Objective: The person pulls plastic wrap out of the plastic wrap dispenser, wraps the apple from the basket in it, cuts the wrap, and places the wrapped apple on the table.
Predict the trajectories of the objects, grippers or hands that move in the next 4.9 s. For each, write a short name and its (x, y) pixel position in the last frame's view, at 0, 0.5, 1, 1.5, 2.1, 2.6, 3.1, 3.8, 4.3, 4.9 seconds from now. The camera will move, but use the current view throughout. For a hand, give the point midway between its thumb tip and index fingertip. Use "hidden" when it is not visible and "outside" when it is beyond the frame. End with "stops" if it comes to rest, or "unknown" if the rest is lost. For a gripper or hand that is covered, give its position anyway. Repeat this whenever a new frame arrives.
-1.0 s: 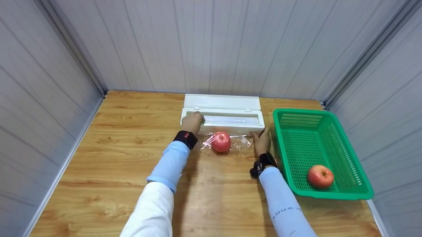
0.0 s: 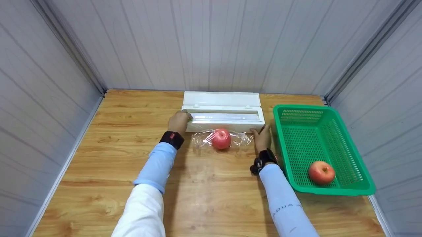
red apple: (221, 139) (221, 139) (221, 139) (221, 139) (221, 139) (221, 139) (221, 139) (222, 139) (224, 148) (230, 159)
clear plastic wrap sheet: (222, 139) (222, 139) (222, 139) (222, 139) (222, 139) (226, 139) (224, 136) (224, 136) (221, 144) (231, 156)
left hand: (188, 118) (186, 118) (184, 120) (182, 119) (189, 122) (205, 124) (213, 128) (201, 133) (208, 154) (215, 141)
right hand: (255, 126) (255, 127) (254, 127) (255, 127) (254, 125) (256, 125) (230, 131) (220, 136) (223, 146) (229, 157)

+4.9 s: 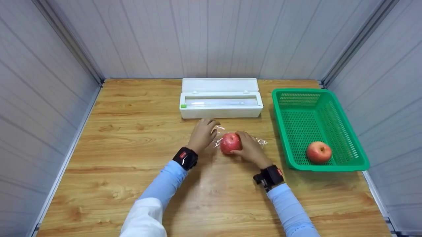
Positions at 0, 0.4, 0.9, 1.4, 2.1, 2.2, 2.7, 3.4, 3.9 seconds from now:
red apple: (231, 144) (231, 146) (232, 148) (232, 149) (231, 148) (231, 148) (232, 148) (242, 145) (242, 152)
left hand: (216, 126) (228, 132) (226, 135) (224, 138) (225, 138) (225, 138) (220, 130) (195, 130) (196, 133)
right hand: (230, 141) (231, 144) (232, 146) (232, 146) (228, 145) (228, 146) (230, 146) (239, 142) (239, 149)

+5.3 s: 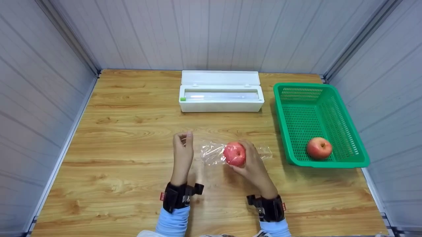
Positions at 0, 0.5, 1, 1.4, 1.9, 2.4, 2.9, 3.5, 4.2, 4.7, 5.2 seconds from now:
red apple: (235, 154) (235, 153) (235, 152) (234, 153) (233, 153) (232, 152) (230, 153) (231, 152) (228, 152) (224, 151) (221, 150)
left hand: (189, 133) (200, 141) (200, 138) (203, 138) (202, 140) (206, 141) (213, 143) (207, 139) (219, 140) stops
right hand: (233, 153) (233, 151) (233, 151) (232, 152) (231, 153) (231, 151) (228, 151) (228, 151) (226, 151) (222, 151) (225, 149)

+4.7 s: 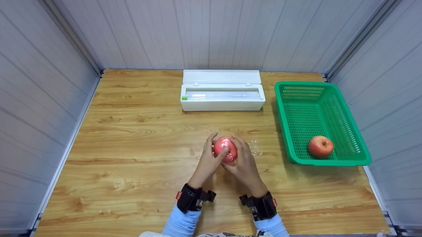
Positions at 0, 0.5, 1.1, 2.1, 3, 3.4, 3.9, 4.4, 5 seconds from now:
red apple: (225, 149) (222, 148) (222, 147) (228, 149) (225, 149) (223, 148) (228, 152) (232, 153) (234, 152)
left hand: (221, 139) (218, 139) (217, 138) (220, 140) (214, 140) (214, 140) (222, 143) (226, 144) (228, 144)
right hand: (224, 150) (226, 147) (252, 139) (247, 142) (246, 142) (245, 140) (234, 142) (233, 145) (237, 145)

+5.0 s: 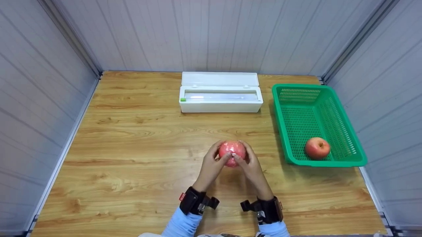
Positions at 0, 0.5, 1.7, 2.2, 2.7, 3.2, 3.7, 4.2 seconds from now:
red apple: (232, 153) (244, 147) (305, 138) (308, 144) hidden hidden hidden (299, 149)
clear plastic wrap sheet: (232, 152) (244, 146) (305, 138) (308, 144) hidden hidden hidden (298, 149)
left hand: (227, 145) (242, 138) (306, 131) (306, 138) (303, 146) (299, 147) (302, 146) (270, 115)
right hand: (235, 146) (244, 146) (302, 136) (304, 141) (299, 145) (296, 148) (304, 147) (302, 133)

